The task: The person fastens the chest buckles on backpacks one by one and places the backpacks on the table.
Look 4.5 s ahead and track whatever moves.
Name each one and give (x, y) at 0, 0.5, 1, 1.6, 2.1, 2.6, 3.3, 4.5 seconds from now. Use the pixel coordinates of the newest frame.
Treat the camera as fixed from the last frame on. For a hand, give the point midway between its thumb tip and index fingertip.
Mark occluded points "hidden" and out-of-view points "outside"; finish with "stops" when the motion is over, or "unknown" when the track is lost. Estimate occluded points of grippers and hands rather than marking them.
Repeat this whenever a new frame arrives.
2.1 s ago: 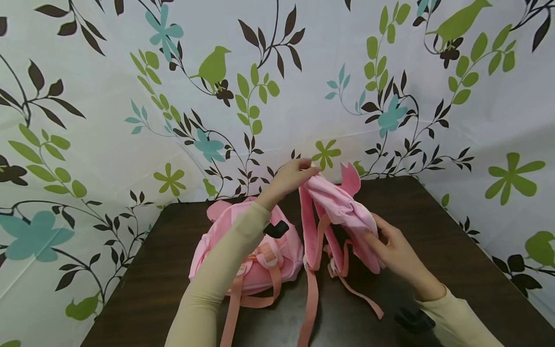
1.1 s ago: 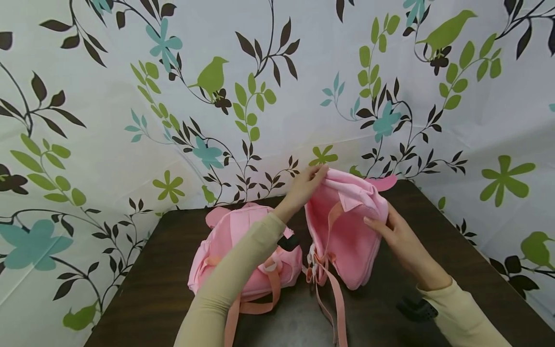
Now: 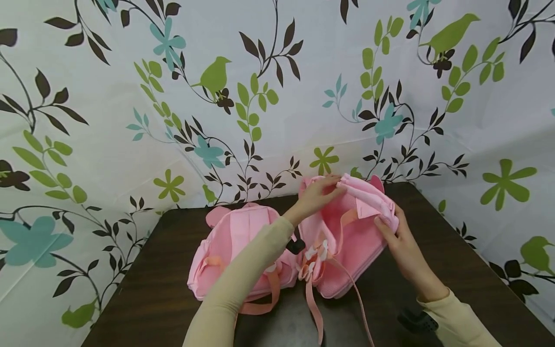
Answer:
pink backpack with peach straps: (348, 233) (347, 236) (346, 237) (347, 236) (346, 236) (347, 239) (343, 245) (340, 245)
left hand: (344, 185) (346, 191) (333, 190) (327, 208) (335, 231) (340, 246) (332, 257) (303, 236)
right hand: (381, 211) (380, 216) (381, 216) (384, 217) (389, 217) (387, 224) (389, 255) (393, 229)

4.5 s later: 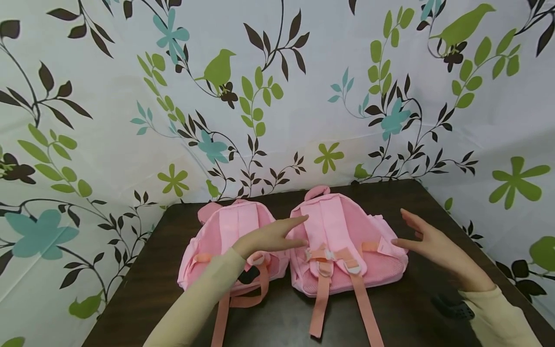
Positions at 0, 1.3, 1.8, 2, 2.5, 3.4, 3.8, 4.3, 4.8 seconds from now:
left hand: (307, 233) (309, 261) (310, 261) (310, 261) (309, 256) (307, 217) (305, 199) (310, 204) (319, 213)
right hand: (398, 227) (334, 259) (333, 262) (333, 262) (341, 249) (347, 210) (341, 202) (341, 208) (340, 210)

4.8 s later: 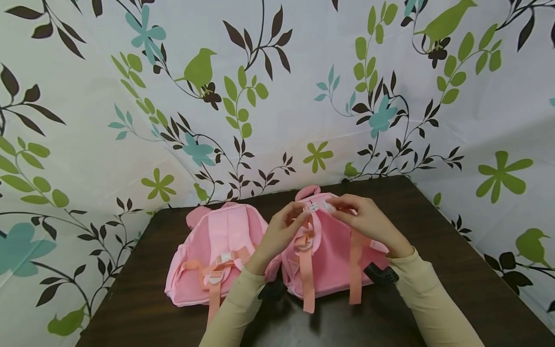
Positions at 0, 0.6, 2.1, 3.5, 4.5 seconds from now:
left hand: (308, 215) (312, 220) (319, 224) (326, 259) (325, 264)
right hand: (329, 211) (327, 215) (327, 219) (333, 253) (333, 261)

